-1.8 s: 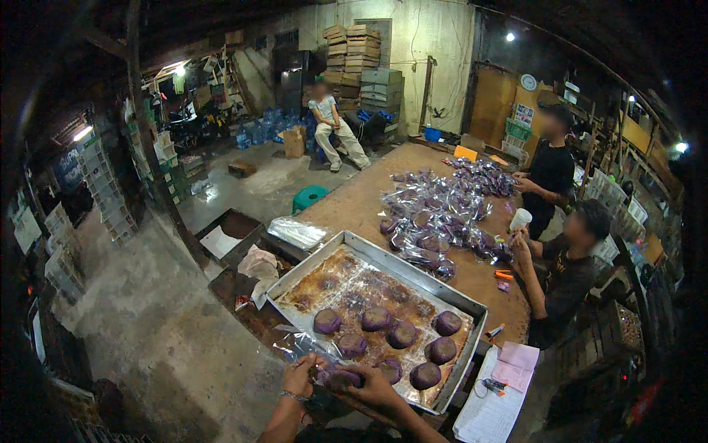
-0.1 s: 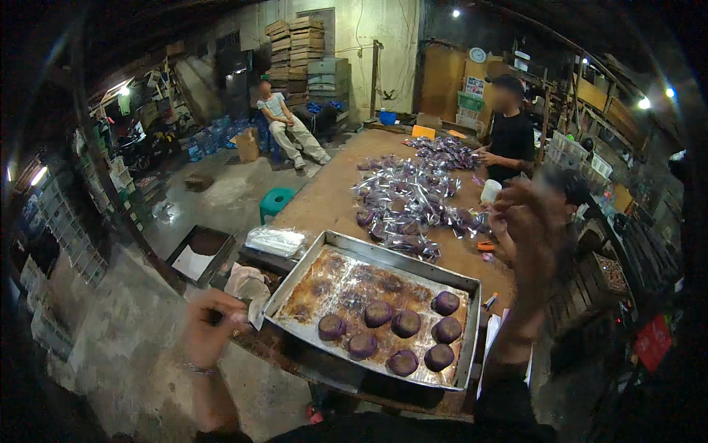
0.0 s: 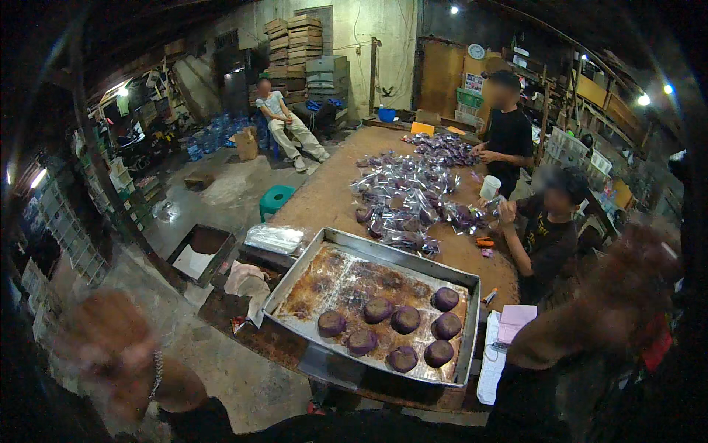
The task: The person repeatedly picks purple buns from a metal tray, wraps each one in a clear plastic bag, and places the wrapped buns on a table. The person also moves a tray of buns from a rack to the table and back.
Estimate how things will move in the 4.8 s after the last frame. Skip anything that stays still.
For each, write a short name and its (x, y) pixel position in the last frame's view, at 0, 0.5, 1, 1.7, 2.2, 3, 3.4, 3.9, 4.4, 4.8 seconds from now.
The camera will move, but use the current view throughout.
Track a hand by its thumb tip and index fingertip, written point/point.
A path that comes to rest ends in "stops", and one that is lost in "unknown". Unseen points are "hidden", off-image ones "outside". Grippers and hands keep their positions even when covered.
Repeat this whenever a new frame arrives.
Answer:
purple bun: (445, 299) (445, 299) (445, 299) (445, 299) (445, 299) (443, 299) (437, 290) (418, 342) (413, 335) (397, 346)
clear plastic bag: hidden hidden hidden hidden hidden hidden hidden (322, 367) (313, 366) (300, 371)
left hand: (143, 369)/(114, 347) (288, 420)/(281, 429) (299, 388)/(292, 389) (295, 381)/(283, 377) (241, 348)/(234, 347) (323, 375)/(325, 382) (311, 381)/(311, 386) (326, 373)/(328, 377) (326, 375)/(326, 376) (306, 377)/(307, 378)
right hand: (584, 255)/(574, 217) (573, 406)/(558, 366) (543, 368)/(531, 333) (560, 355)/(548, 307) (535, 298)/(532, 258) (440, 306)/(452, 282) (430, 295)/(440, 280) (417, 335)/(415, 330) (411, 346)/(417, 322) (395, 354)/(393, 334)

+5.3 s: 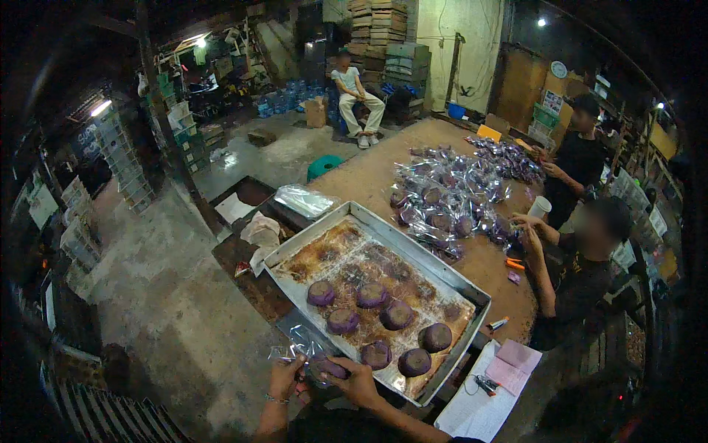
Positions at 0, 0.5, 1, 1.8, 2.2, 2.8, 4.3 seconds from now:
purple bun: (330, 369) (335, 366) (308, 311) hidden hidden hidden hidden
purple bun: (436, 338) (436, 338) (436, 338) (435, 336) (441, 330) (409, 336) (305, 323)
clear plastic bag: (303, 350) (315, 354) (301, 310) hidden hidden hidden hidden
clear plastic bag: hidden hidden hidden hidden (297, 335) (299, 329) (297, 316)
left hand: (302, 357)/(301, 357) (321, 369)/(321, 363) (305, 349)/(312, 343) (292, 347)/(293, 350) (292, 345)/(290, 343) (303, 339)/(306, 339) (318, 350)/(323, 341)
right hand: (325, 377)/(328, 357) (335, 389)/(344, 351) (312, 326)/(314, 305) (419, 349)/(439, 332) (430, 335)/(451, 325) (402, 342)/(422, 324) (306, 349)/(318, 315)

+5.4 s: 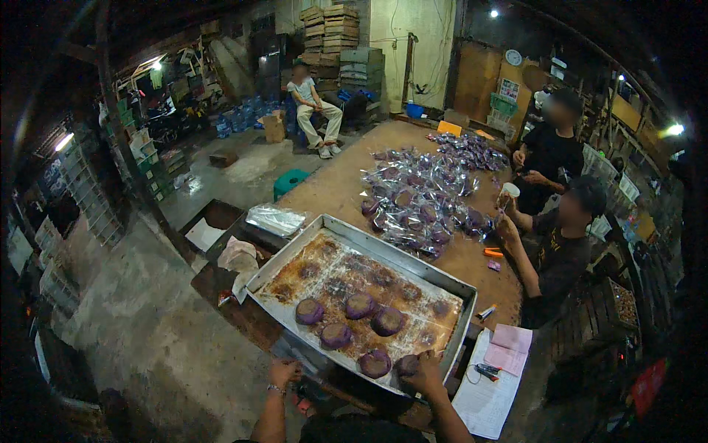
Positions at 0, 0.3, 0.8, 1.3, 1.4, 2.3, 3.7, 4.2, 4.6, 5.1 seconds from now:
purple bun: (408, 367) (414, 362) (396, 354) (318, 363) (324, 373) (302, 343) hidden hidden hidden hidden
purple bun: (388, 321) (388, 321) (388, 321) (388, 321) (388, 321) (388, 321) (414, 351) (409, 351) (409, 352) (408, 346)
clear plastic bag: hidden hidden hidden hidden hidden hidden (288, 353) (293, 354) (297, 358) (301, 373)
left hand: (299, 362)/(297, 367) (302, 359)/(302, 360) (282, 358)/(281, 361) (301, 359)/(299, 351) (315, 370)/(314, 361) (303, 374)/(296, 374) (300, 364)/(301, 368) (300, 366)/(298, 368) (303, 370)/(297, 380) (296, 378)/(299, 379)
right hand: (401, 379)/(422, 354) (405, 358)/(413, 344) (395, 359)/(400, 337) (327, 377)/(324, 351) (336, 384)/(328, 359) (347, 326)/(337, 309) (408, 361)/(415, 342) (410, 357)/(422, 340) (411, 358)/(420, 339) (406, 355)/(416, 333)

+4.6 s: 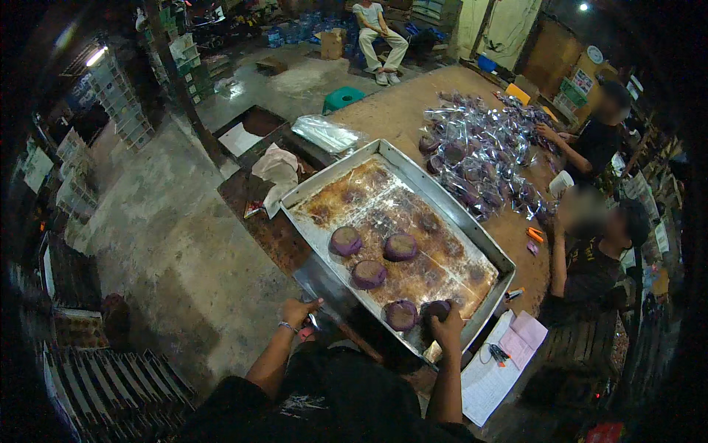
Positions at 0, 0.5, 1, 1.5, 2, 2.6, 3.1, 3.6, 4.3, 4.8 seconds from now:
purple bun: (438, 312) (440, 306) (427, 288) (430, 272) (392, 296) (408, 308) (417, 312) (413, 310) (443, 327) (433, 325)
clear plastic bag: (317, 288) (319, 305) (310, 281) (317, 282) (311, 289) hidden hidden hidden hidden hidden
flat stack of clear plastic bags: (325, 289) (325, 289) (325, 289) (325, 289) (325, 289) (321, 284) (338, 299) (337, 303) (299, 294) (319, 278)
left hand: (321, 302)/(311, 311) (313, 310)/(314, 311) (312, 292)/(314, 295) (316, 293)/(318, 297) (314, 302)/(314, 306) (320, 302)/(310, 303) (327, 308)/(326, 307) (333, 311)/(333, 304) (300, 295)/(297, 293) (310, 287)/(305, 294)
right hand: (434, 317)/(448, 300) (432, 313)/(449, 294) (419, 297)/(428, 277) (416, 291)/(440, 265) (388, 311)/(402, 283) (399, 317)/(422, 297) (405, 319)/(428, 304) (403, 316)/(427, 302) (434, 334)/(457, 319) (425, 335)/(447, 318)

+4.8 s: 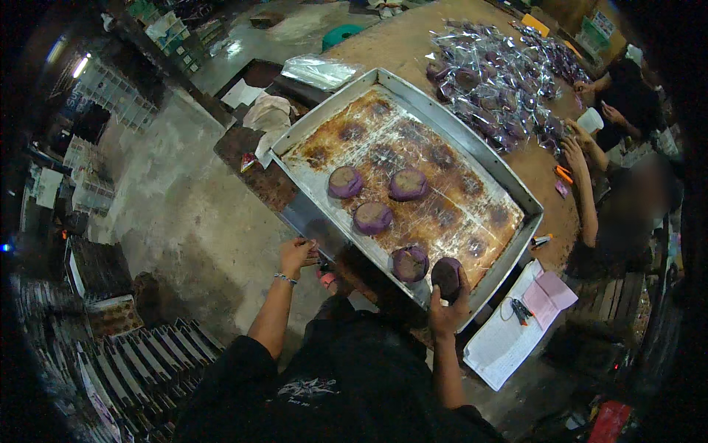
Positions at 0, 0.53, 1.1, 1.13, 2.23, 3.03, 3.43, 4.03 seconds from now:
purple bun: (447, 276) (453, 275) (453, 280) (453, 280) (444, 270) (361, 251) (358, 240) (394, 173)
clear plastic bag: hidden hidden (307, 215) (306, 215) (282, 224) (332, 229) (350, 221) (396, 173)
left hand: (314, 236)/(311, 244) (309, 240)/(310, 247) (330, 234)/(329, 235) (328, 234)/(327, 235) (289, 230)/(289, 233) (341, 253)/(341, 246) (348, 253)/(354, 244) (325, 245)/(319, 248)
right hand: (438, 287)/(463, 269) (444, 283)/(467, 267) (445, 285)/(467, 268) (445, 285)/(467, 268) (437, 275)/(453, 256) (359, 270)/(367, 240) (355, 277)/(368, 230) (417, 195)/(410, 171)

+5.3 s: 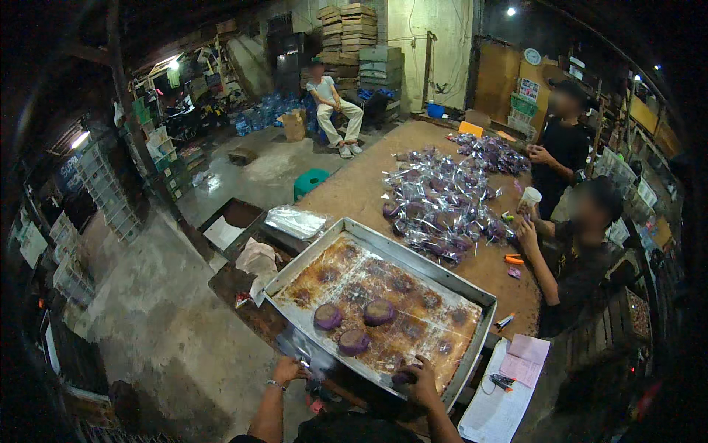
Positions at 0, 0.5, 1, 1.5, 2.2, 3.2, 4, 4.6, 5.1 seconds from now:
purple bun: (405, 379) (404, 374) (407, 378) (391, 371) (330, 367) hidden hidden hidden hidden
purple bun: (379, 312) (379, 312) (379, 312) (379, 312) (379, 312) (379, 315) (414, 357) (380, 328) (346, 355)
clear plastic bag: hidden hidden hidden hidden hidden hidden (295, 347) (271, 344) (340, 346)
left hand: (302, 363)/(304, 366) (303, 363)/(300, 369) (306, 359)/(306, 360) (287, 354)/(288, 356) (336, 372)/(337, 365) (314, 371)/(314, 374) (307, 355)/(308, 357) (282, 349)/(284, 350) (327, 357)/(328, 351)
right hand: (403, 386)/(402, 369) (398, 383)/(411, 359) (403, 387)/(409, 365) (393, 377)/(396, 356) (337, 381)/(335, 354) (376, 324)/(383, 304) (410, 367)/(420, 344) (367, 349)/(380, 332) (346, 377)/(347, 351)

